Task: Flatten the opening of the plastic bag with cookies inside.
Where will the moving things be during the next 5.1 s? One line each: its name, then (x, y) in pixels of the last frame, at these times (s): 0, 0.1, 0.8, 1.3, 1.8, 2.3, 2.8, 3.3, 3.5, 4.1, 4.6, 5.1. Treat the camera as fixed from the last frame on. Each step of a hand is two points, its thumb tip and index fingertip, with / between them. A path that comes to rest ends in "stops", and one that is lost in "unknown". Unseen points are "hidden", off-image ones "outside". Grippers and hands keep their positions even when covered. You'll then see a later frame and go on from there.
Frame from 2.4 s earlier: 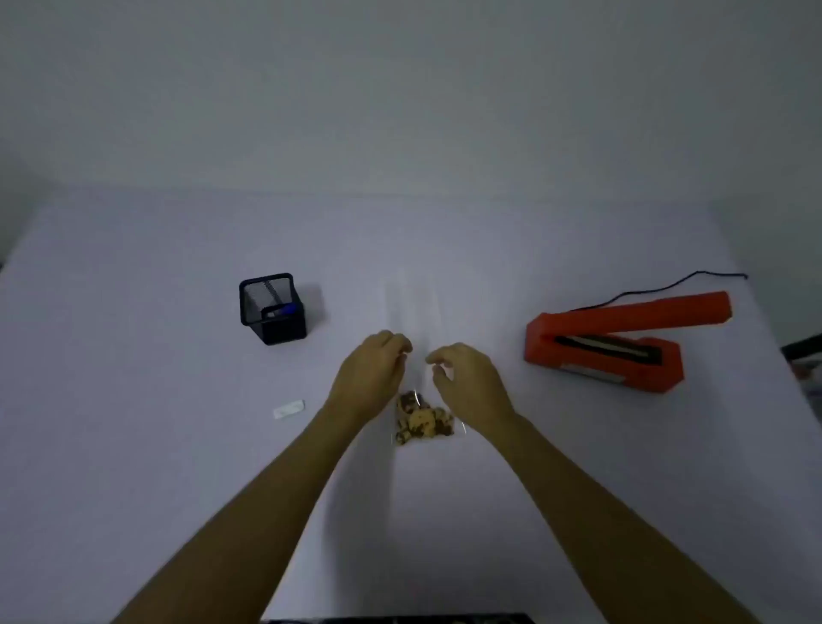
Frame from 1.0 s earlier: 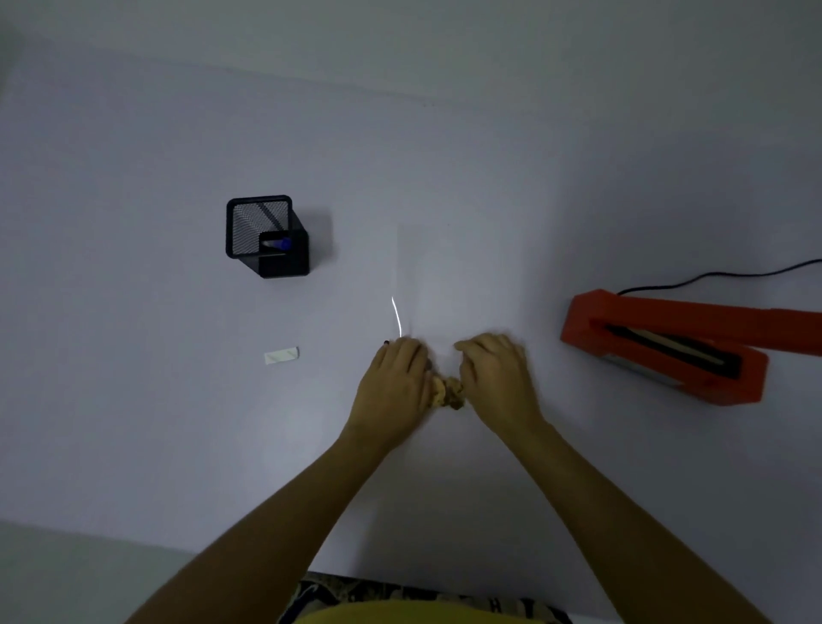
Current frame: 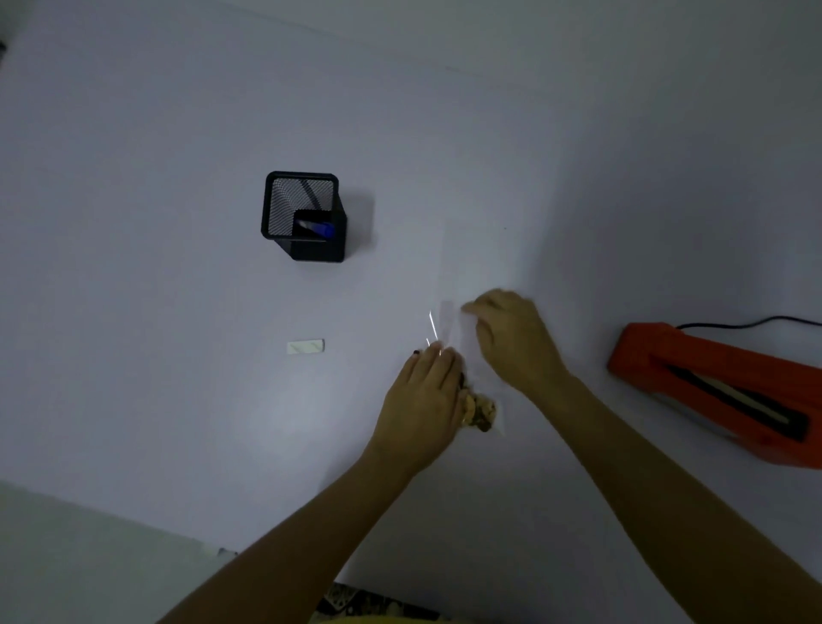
right hand: (487, 316)/(470, 307) (468, 336)/(454, 330) (459, 324)/(437, 325) (474, 224)/(456, 209) (445, 273)/(456, 245) (439, 307)/(439, 270) (442, 299)/(444, 260) (476, 315)/(485, 271) (457, 315)/(457, 277) (456, 240)/(458, 202) (463, 308)/(472, 269) (472, 315)/(463, 279)

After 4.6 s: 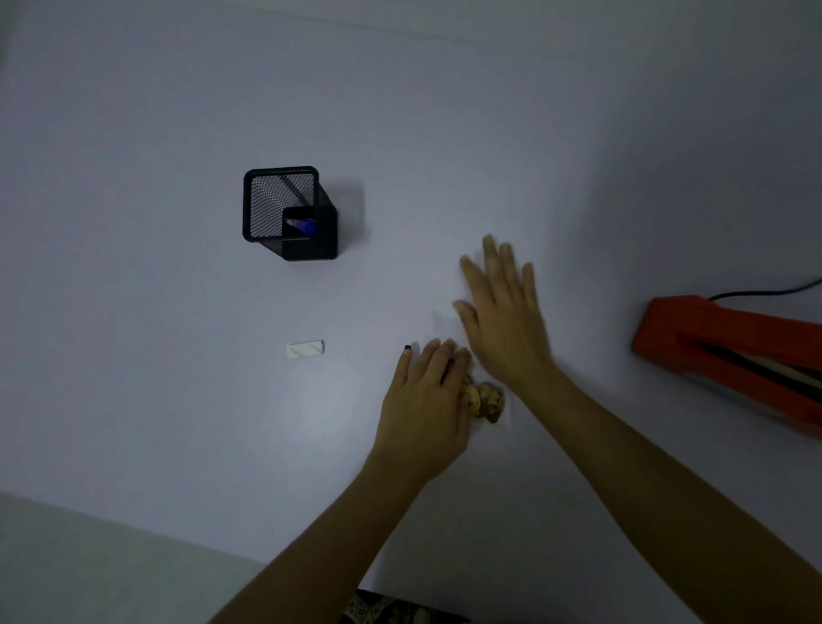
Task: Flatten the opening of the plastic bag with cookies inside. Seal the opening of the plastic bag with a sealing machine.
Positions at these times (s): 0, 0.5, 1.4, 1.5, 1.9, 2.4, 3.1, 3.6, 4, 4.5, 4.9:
clear plastic bag of cookies: (467, 324) (470, 329) (482, 337) (484, 338) (482, 343) (527, 374) (700, 512) (754, 519) (752, 505) stops
left hand: (466, 392)/(460, 353) (465, 392)/(463, 352) (479, 385)/(470, 350) (481, 384)/(474, 353) (449, 343)/(428, 310) (470, 367)/(482, 388) (669, 448)/(672, 477) (738, 431)/(724, 445) (737, 411)/(726, 434) (723, 405)/(716, 424) (724, 404)/(723, 426)
right hand: (464, 299)/(472, 257) (474, 307)/(462, 269) (530, 291)/(549, 260) (502, 326)/(527, 296) (493, 337)/(534, 303) (545, 413)/(533, 399) (758, 534)/(738, 525) outside/(814, 486) outside/(814, 476) outside/(808, 467) outside/(809, 465)

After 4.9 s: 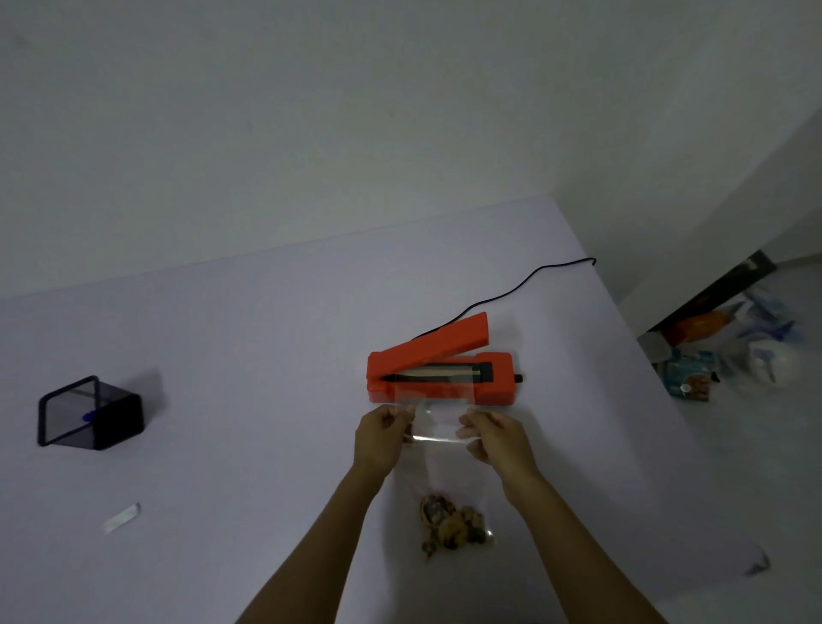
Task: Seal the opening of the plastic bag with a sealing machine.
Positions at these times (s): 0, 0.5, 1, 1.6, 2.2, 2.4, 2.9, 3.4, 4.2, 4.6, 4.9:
left hand: (407, 407)/(414, 421) (406, 407)/(413, 422) (406, 407)/(412, 422) (409, 408)/(415, 424) (413, 411)/(414, 430) (415, 423)/(415, 442) (420, 447)/(414, 460) (417, 448)/(414, 460) (400, 426)/(379, 420) (413, 386)/(403, 346) (406, 379)/(407, 353)
right hand: (470, 410)/(461, 421) (503, 324)/(500, 330) (485, 324)/(496, 327) (507, 354)/(510, 362) (502, 360)/(521, 366) (504, 360)/(531, 368) (505, 361)/(535, 373) (503, 359)/(534, 375) (502, 358)/(531, 374) (507, 362)/(499, 393) (500, 374)/(489, 407)

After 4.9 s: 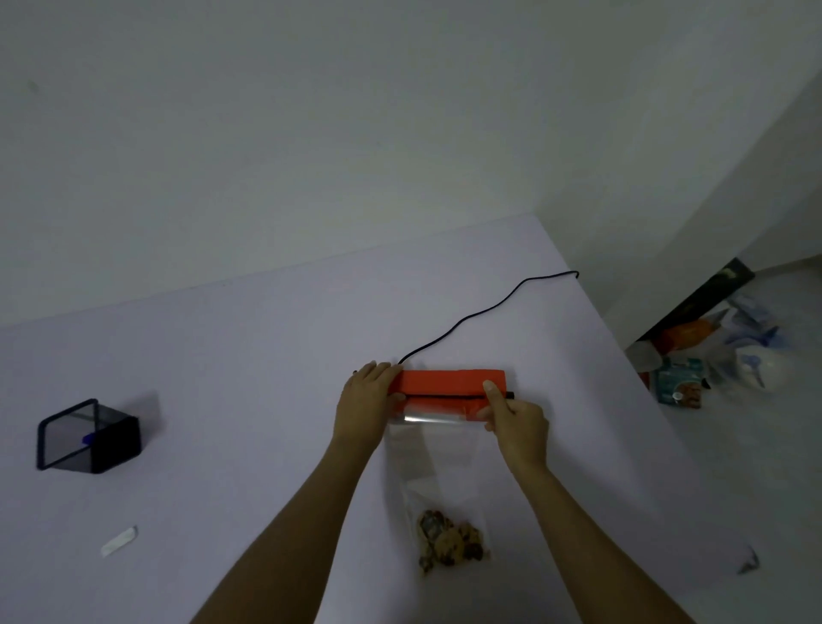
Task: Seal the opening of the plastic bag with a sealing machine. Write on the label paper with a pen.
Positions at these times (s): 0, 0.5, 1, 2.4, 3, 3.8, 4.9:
clear plastic bag of cookies: (438, 482) (437, 482) (435, 478) (412, 442) (303, 504) (270, 512) (261, 517)
blue pen: (89, 439) (89, 439) (89, 439) (89, 439) (89, 439) (89, 439) outside
left hand: (399, 392)/(399, 366) (360, 387)/(350, 362) (389, 415)/(377, 372) (363, 467)/(373, 431) (274, 517)/(278, 519) (248, 534)/(261, 509) outside
right hand: (489, 384)/(480, 416) (457, 413)/(458, 426) (458, 413)/(452, 417) (438, 396)/(433, 399) (311, 435)/(310, 443) (280, 495)/(302, 468) outside

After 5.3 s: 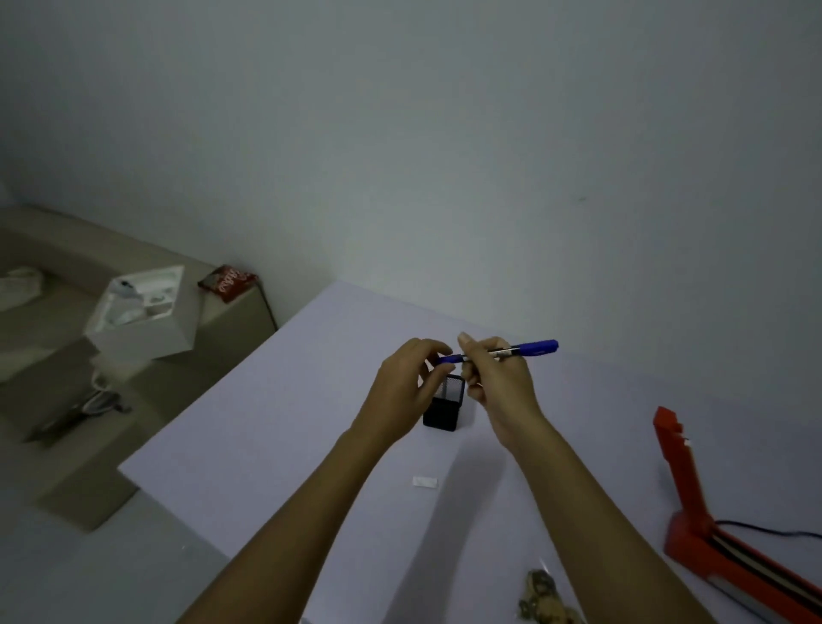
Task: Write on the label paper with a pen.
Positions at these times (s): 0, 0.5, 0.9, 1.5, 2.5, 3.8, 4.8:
blue pen: (503, 352) (605, 335) (500, 367) (511, 440) (431, 517) (434, 485) (434, 484)
small blue pen cap: (437, 360) (414, 391) (400, 409) (384, 430) (391, 427) stops
left hand: (450, 365)/(451, 352) (365, 356)/(376, 381) (367, 404)/(369, 409) (382, 418)/(381, 428) (397, 458)/(407, 458) (413, 466)/(420, 474) (419, 481)/(420, 472)
right hand: (460, 337)/(462, 353) (555, 317)/(579, 339) (461, 350)/(471, 362) (482, 422)/(474, 415) (431, 514)/(425, 506) (413, 474)/(426, 471) (430, 475)/(426, 476)

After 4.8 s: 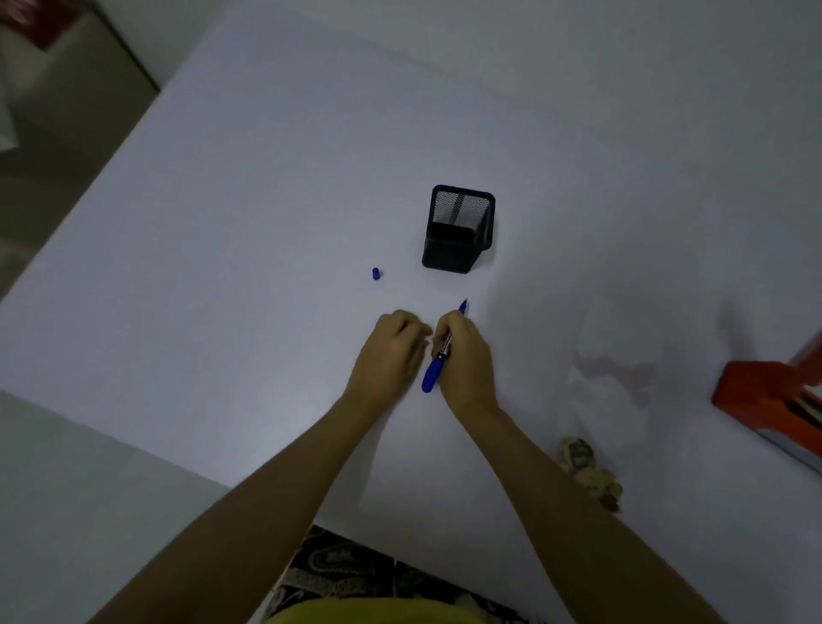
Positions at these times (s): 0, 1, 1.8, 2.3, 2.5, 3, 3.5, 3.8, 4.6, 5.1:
blue pen: (444, 347) (472, 327) (472, 324) (475, 318) (476, 319) (475, 317) (474, 314) (482, 315) (495, 312) (532, 300)
left hand: (424, 347)/(424, 334) (413, 367)/(425, 344) (413, 366)/(422, 346) (415, 366)/(424, 346) (413, 367)/(423, 348) (412, 367)/(422, 348) (411, 368)/(422, 347) (411, 366)/(422, 345) (411, 368)/(422, 343) (419, 368)/(424, 349)
right hand: (441, 340)/(437, 344) (439, 305)/(446, 329) (440, 311)/(448, 329) (447, 308)/(456, 329) (447, 310)/(453, 331) (447, 307)/(454, 333) (445, 309)/(453, 333) (453, 306)/(458, 332) (467, 304)/(465, 324) (486, 298)/(491, 311)

